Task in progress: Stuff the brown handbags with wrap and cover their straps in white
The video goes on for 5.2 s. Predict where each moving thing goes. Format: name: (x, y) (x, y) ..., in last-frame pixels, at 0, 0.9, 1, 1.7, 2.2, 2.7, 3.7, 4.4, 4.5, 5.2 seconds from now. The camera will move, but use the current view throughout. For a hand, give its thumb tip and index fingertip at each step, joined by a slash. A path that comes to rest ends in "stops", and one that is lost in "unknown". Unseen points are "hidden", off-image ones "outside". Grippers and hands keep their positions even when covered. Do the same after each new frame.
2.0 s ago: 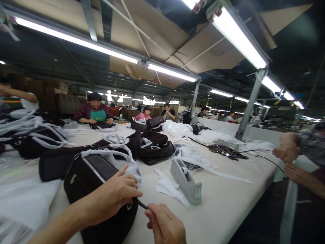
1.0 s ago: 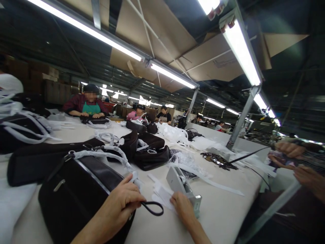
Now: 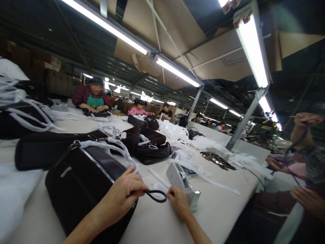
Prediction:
dark brown handbag with silver zipper: (89, 191) (86, 193) (86, 193) (81, 193) (80, 194) stops
short white wrap sleeve: (167, 196) (189, 204) (184, 204) (169, 207) (176, 205) (172, 209) (167, 202) (164, 203) (161, 203) (139, 191)
left hand: (143, 189)/(152, 197) (141, 189)/(151, 196) (141, 189)/(151, 195) (145, 199)/(153, 207) (148, 198)/(152, 211) (151, 202)/(150, 217) (127, 197)/(140, 196) (131, 194)/(142, 195) (130, 193)/(143, 192) (129, 198)/(141, 191)
right hand: (170, 194)/(168, 197) (191, 204)/(185, 207) (186, 205)/(182, 200) (158, 204)/(155, 205) (184, 205)/(183, 214) (175, 209)/(171, 217) (157, 198)/(158, 205) (159, 212)/(152, 197) (157, 209)/(151, 193) (142, 196)/(131, 173)

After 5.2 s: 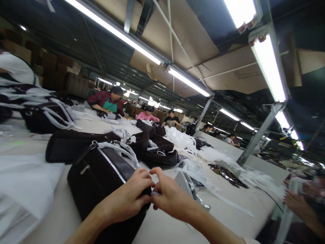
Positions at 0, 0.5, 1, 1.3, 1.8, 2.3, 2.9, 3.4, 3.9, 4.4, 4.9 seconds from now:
dark brown handbag with silver zipper: (107, 191) (107, 190) (113, 185) (119, 181) (115, 177) (114, 177) (112, 178) (111, 179) (108, 179) stops
short white wrap sleeve: (155, 195) (172, 209) (174, 197) (179, 186) (171, 174) (171, 177) (169, 175) (169, 176) (163, 175) (157, 176) (156, 176)
left hand: (146, 199)/(158, 194) (149, 196)/(158, 197) (151, 198)/(162, 193) (156, 194)/(162, 189) (155, 184)/(157, 185) (155, 182)/(161, 181) (156, 181)/(159, 182) (156, 179)/(159, 183) (156, 177)/(155, 182) (155, 178)/(156, 181) (155, 182)/(157, 181)
right hand: (157, 200)/(147, 176) (159, 192)/(154, 174) (158, 195)/(157, 189) (163, 181)/(160, 184) (160, 179)/(156, 179) (159, 181)/(155, 180) (161, 180)/(158, 184) (160, 180)/(157, 184) (166, 184)/(157, 179) (160, 174)/(158, 180) (160, 175)/(158, 178)

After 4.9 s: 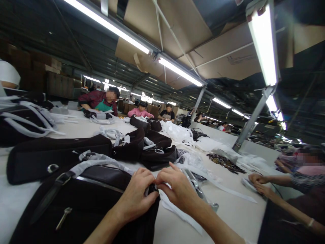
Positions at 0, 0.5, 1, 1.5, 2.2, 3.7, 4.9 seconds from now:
dark brown handbag with silver zipper: (89, 205) (90, 206) (90, 207) (90, 208) (90, 208) (108, 203) (86, 208)
short white wrap sleeve: (156, 186) (156, 186) (158, 187) (157, 186) (157, 185) (166, 181) (167, 180)
left hand: (156, 193)/(158, 192) (152, 187)/(155, 191) (150, 194)/(160, 187) (153, 191)/(156, 193) (153, 191)/(155, 193) (154, 188)/(155, 193) (154, 193)/(155, 195)
right hand: (160, 183)/(158, 188) (161, 187)/(157, 195) (163, 189)/(158, 194) (161, 190)/(157, 196) (159, 188)/(153, 173) (221, 216)/(226, 226) (156, 189)/(159, 195)

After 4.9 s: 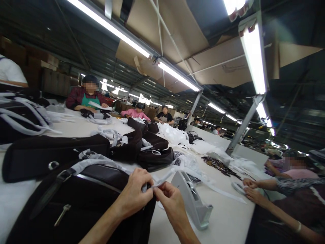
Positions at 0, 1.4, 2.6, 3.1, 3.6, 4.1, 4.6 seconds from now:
dark brown handbag with silver zipper: (86, 205) (84, 203) (84, 200) stops
short white wrap sleeve: (164, 179) (170, 188) (170, 186) (167, 179) (167, 179) (164, 178) (166, 180)
left hand: (151, 191)/(152, 193) (149, 195)/(153, 195) (150, 186)/(148, 185) (152, 186)/(154, 190) (151, 179)/(155, 183) (151, 186)/(154, 191) (151, 187)/(154, 192)
right hand: (153, 187)/(155, 193) (155, 192)/(155, 184) (155, 188)/(153, 185) (156, 185)/(152, 184) (155, 185)/(153, 182) (158, 186)/(158, 187) (156, 189)/(157, 188)

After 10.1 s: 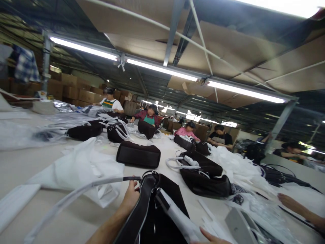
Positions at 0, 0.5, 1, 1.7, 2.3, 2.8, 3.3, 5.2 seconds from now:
dark brown handbag with silver zipper: hidden (156, 213) (155, 206) (160, 222) outside outside outside outside
short white wrap sleeve: hidden (180, 218) hidden hidden hidden (185, 209) (190, 212) (171, 207)

